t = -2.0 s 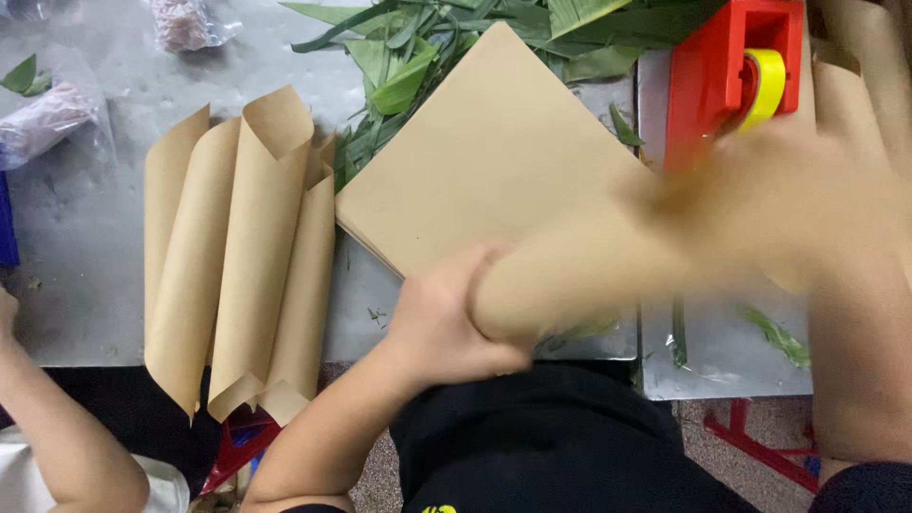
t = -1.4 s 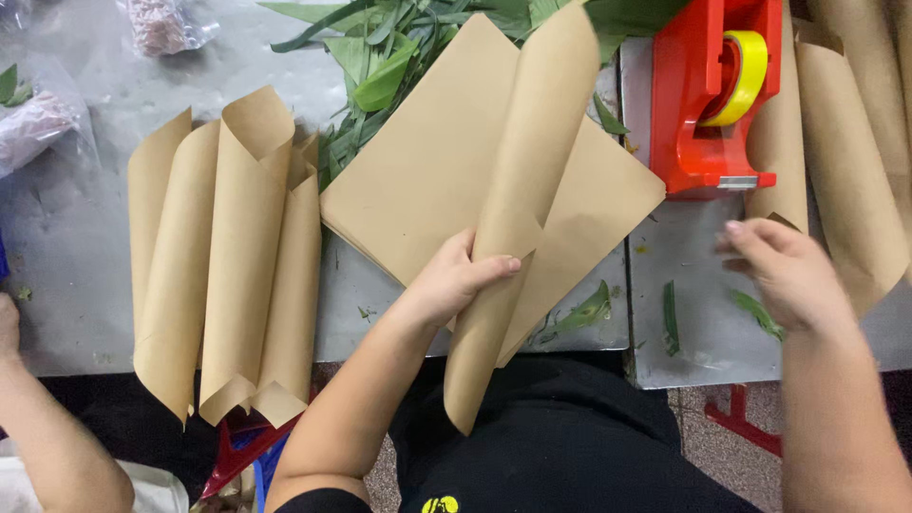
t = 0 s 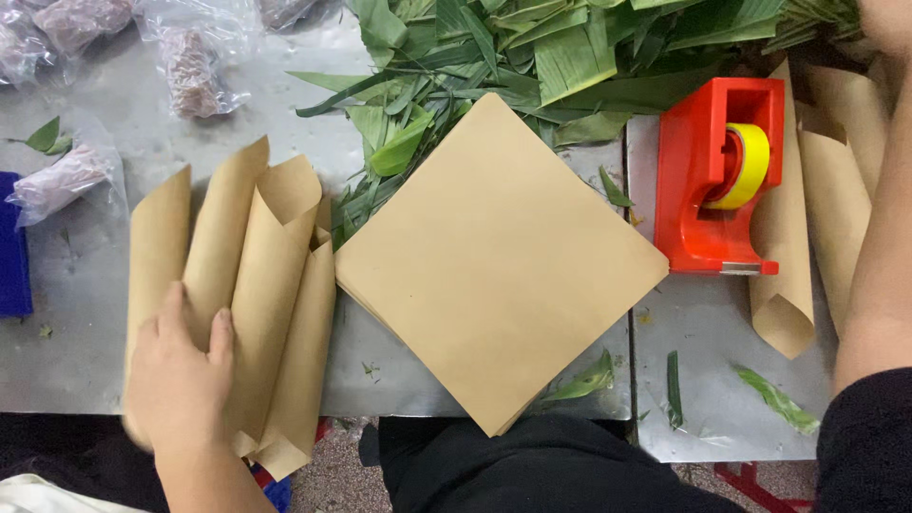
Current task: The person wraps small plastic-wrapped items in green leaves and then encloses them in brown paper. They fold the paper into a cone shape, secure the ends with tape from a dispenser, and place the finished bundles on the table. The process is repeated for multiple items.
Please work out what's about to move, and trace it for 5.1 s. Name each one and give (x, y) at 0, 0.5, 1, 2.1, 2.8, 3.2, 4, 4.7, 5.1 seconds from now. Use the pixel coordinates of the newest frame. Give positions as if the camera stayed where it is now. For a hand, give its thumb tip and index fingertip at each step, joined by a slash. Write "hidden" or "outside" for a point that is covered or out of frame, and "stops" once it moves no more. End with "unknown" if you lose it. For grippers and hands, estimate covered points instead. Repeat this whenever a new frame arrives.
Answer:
brown paper wrapper: (499, 264) (499, 264) (496, 258) (445, 262) (445, 262) (445, 262) (493, 258) (496, 245) (493, 239)
plastic-wrapped pink item: (190, 71) (190, 71) (190, 71) (190, 71) (304, 90) (495, 280) hidden hidden hidden
green leaf strips: hidden hidden hidden (500, 326) (502, 304) (498, 298) (497, 219) (498, 189) (497, 180)
left hand: (226, 313)/(175, 290) (474, 414)/(494, 391) (478, 411)/(484, 401) (483, 387)/(495, 370) (483, 382)/(493, 367) (475, 376)/(489, 359) (500, 263)/(480, 234) (492, 284)/(483, 245) (479, 265)/(476, 223)

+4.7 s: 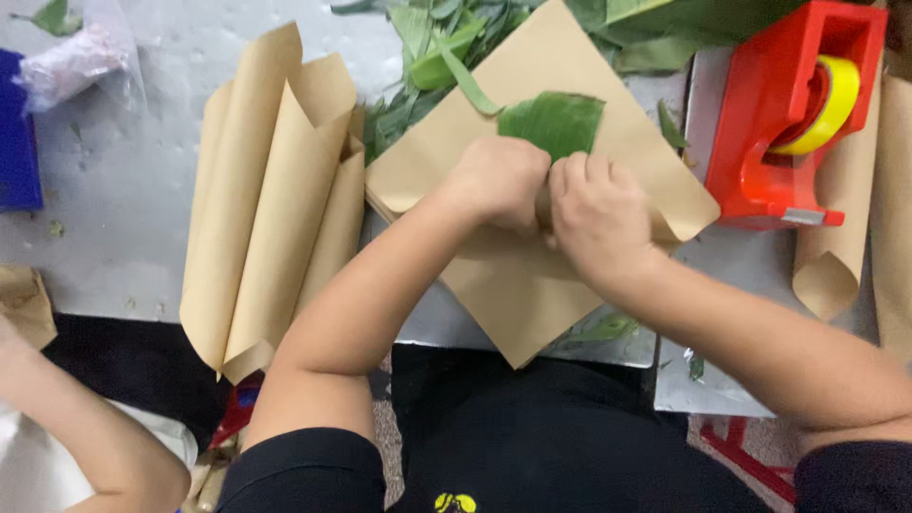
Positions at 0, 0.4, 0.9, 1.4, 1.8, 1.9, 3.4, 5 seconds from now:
brown paper wrapper: (544, 185) (540, 180) (534, 198) (532, 192) (542, 151) (540, 136) (573, 201) outside
green leaf strips: (551, 125) (550, 116) (554, 159) hidden hidden hidden hidden hidden
left hand: (531, 230)/(525, 188) (519, 209)/(522, 163) (527, 238)/(527, 188) (527, 230)/(519, 182) (517, 175)/(523, 132) (518, 164)/(526, 125) (564, 279)/(557, 221) (489, 352)/(506, 329)
right hand: (546, 234)/(566, 184) (545, 203)/(565, 167) (540, 259)/(570, 211) (547, 240)/(571, 209) (547, 165)/(561, 150) (547, 176)/(573, 154) (669, 279)/(659, 293) unknown

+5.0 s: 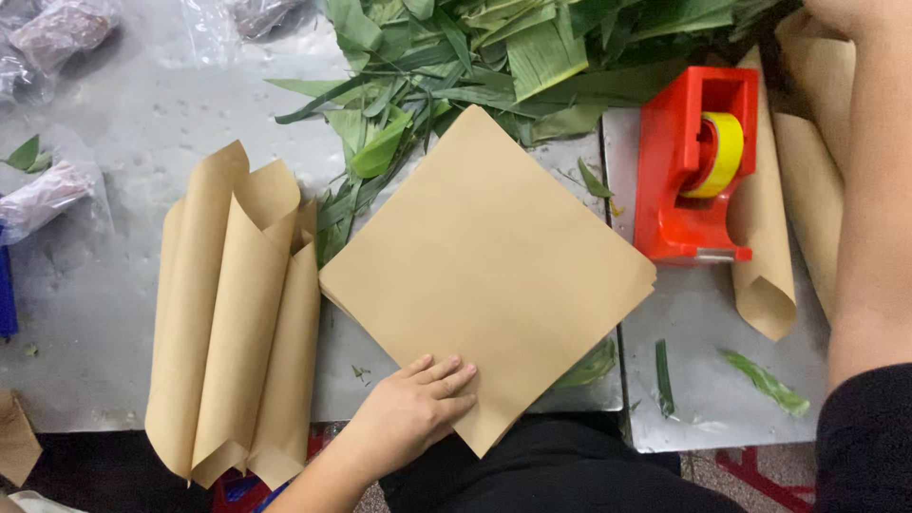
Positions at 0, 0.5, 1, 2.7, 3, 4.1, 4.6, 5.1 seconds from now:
plastic-wrapped pink item: (43, 200) (43, 200) (43, 200) (230, 215) (506, 288) (575, 172) stops
green leaf strips: hidden hidden hidden (402, 332) (416, 319) (443, 235) stops
green leaf pieces: hidden hidden hidden hidden hidden hidden (430, 308) (473, 404)
left hand: (454, 422)/(469, 397) (462, 378)/(460, 369) (458, 377)/(472, 363) (465, 375)/(478, 352) (459, 375)/(475, 351) (461, 382)/(478, 359) (464, 388)/(481, 346) (466, 398)/(481, 371)

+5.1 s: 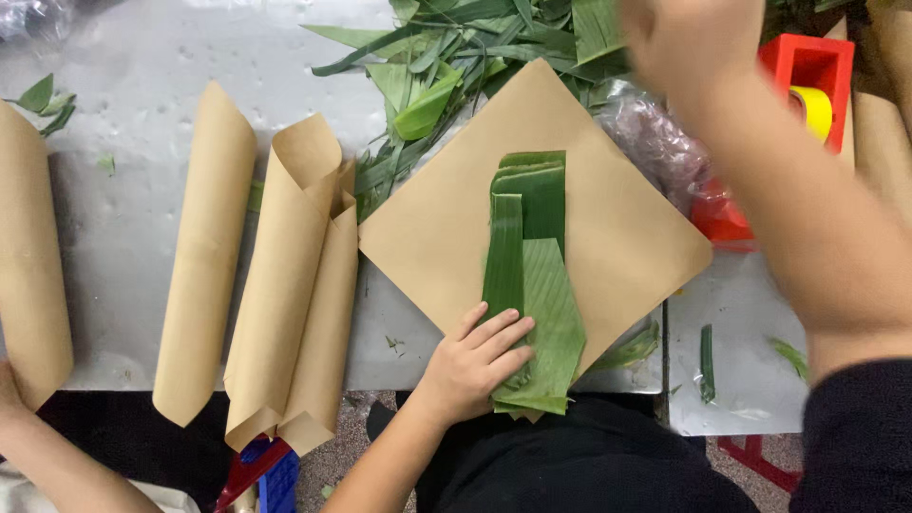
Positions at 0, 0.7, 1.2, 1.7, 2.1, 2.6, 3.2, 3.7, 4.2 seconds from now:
brown paper wrapper: (534, 235) (534, 235) (534, 235) (534, 235) (539, 221) (540, 227) (533, 215) (535, 186) (532, 174)
plastic-wrapped pink item: (653, 143) (649, 119) (593, 278) (535, 300) hidden hidden hidden hidden hidden
green leaf strips: (533, 207) (533, 207) (533, 207) (533, 207) (546, 206) (548, 192) (541, 167) hidden hidden
green leaf pieces: (533, 313) (533, 313) (533, 313) (533, 313) (542, 257) hidden hidden hidden hidden
green leaf pieces: hidden (531, 278) (531, 278) (531, 278) (546, 237) (527, 218) hidden hidden hidden
left hand: (508, 378)/(526, 352) (516, 368)/(536, 341) (514, 365)/(536, 343) (517, 366)/(536, 342) (524, 291)/(512, 259) (527, 280)/(528, 241) (516, 238)/(518, 193) (520, 211)/(526, 171) (525, 170)/(526, 154)
right hand: (645, 15)/(637, 3) (650, 158)/(684, 113) (592, 311)/(571, 219) (557, 325)/(548, 288) (577, 315)/(559, 260) (538, 278)/(541, 238) (534, 255)/(556, 208) (553, 232)/(577, 196) (565, 206)/(585, 179)

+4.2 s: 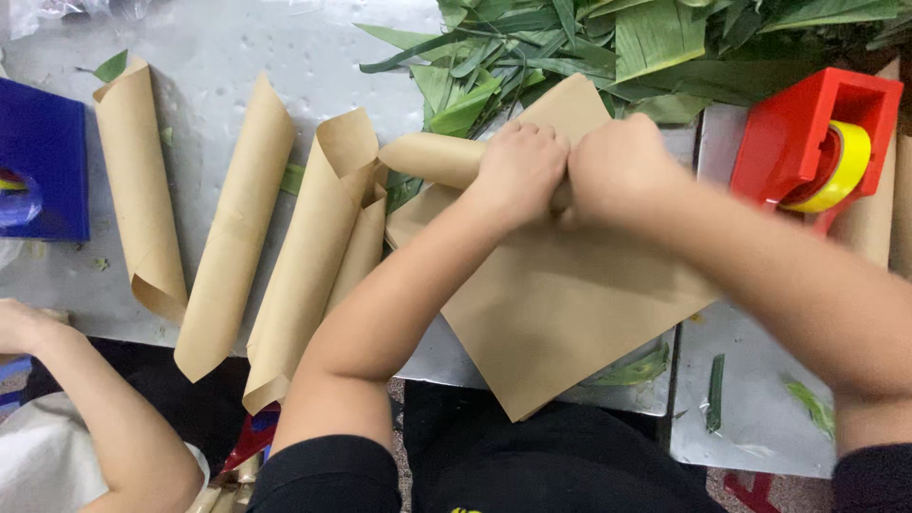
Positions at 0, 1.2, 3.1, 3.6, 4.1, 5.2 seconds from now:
brown paper wrapper: (556, 178) (573, 255) (257, 211) (253, 217) stops
brown paper wrapper: (534, 292) (534, 292) (534, 292) (534, 292) (557, 234) (543, 230)
left hand: (548, 173)/(551, 158) (562, 335)/(565, 299) (306, 259)/(272, 227) (486, 386)/(502, 368) (497, 374)/(503, 361) (527, 352)/(551, 344)
right hand: (585, 212)/(608, 187) (821, 199)/(818, 219) unknown

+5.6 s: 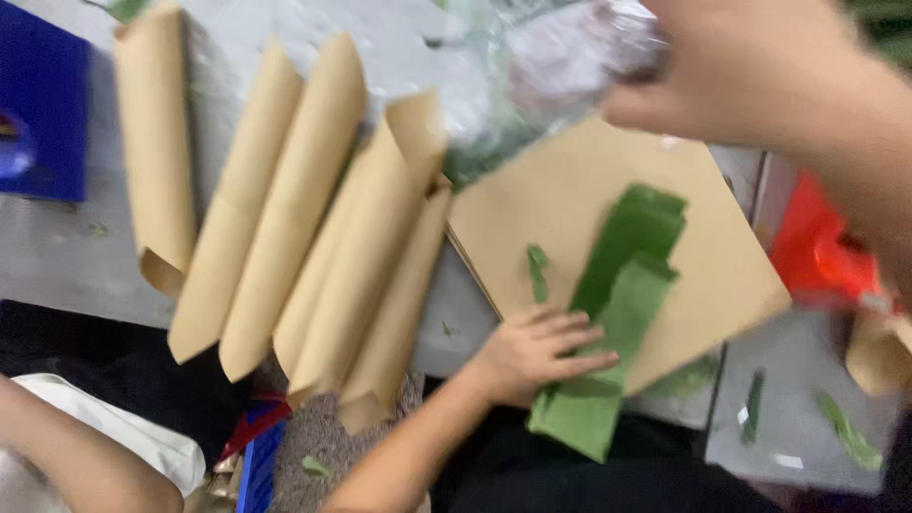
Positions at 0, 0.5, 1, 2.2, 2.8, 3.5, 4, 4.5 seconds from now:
brown paper wrapper: (606, 249) (606, 249) (606, 249) (610, 232) (613, 220) (636, 147) (721, 319) (592, 264)
plastic-wrapped pink item: (577, 54) (614, 331) (610, 290) hidden hidden hidden hidden hidden
green leaf strips: (610, 321) (609, 293) (614, 268) (614, 187) (624, 192) hidden hidden hidden
left hand: (577, 384)/(610, 360) (572, 398)/(594, 381) (590, 334)/(605, 300) (593, 263)/(606, 221) (587, 242)/(597, 199) (618, 167)/(634, 146) (633, 395)/(639, 323) (598, 307)/(594, 277)
right hand: (622, 100)/(638, 38) (627, 354)/(601, 303) (629, 354)/(613, 286) (607, 284)/(634, 243) (618, 262)/(645, 220) (643, 202)/(665, 178) (848, 279)/(825, 279) (887, 278)/(867, 292)

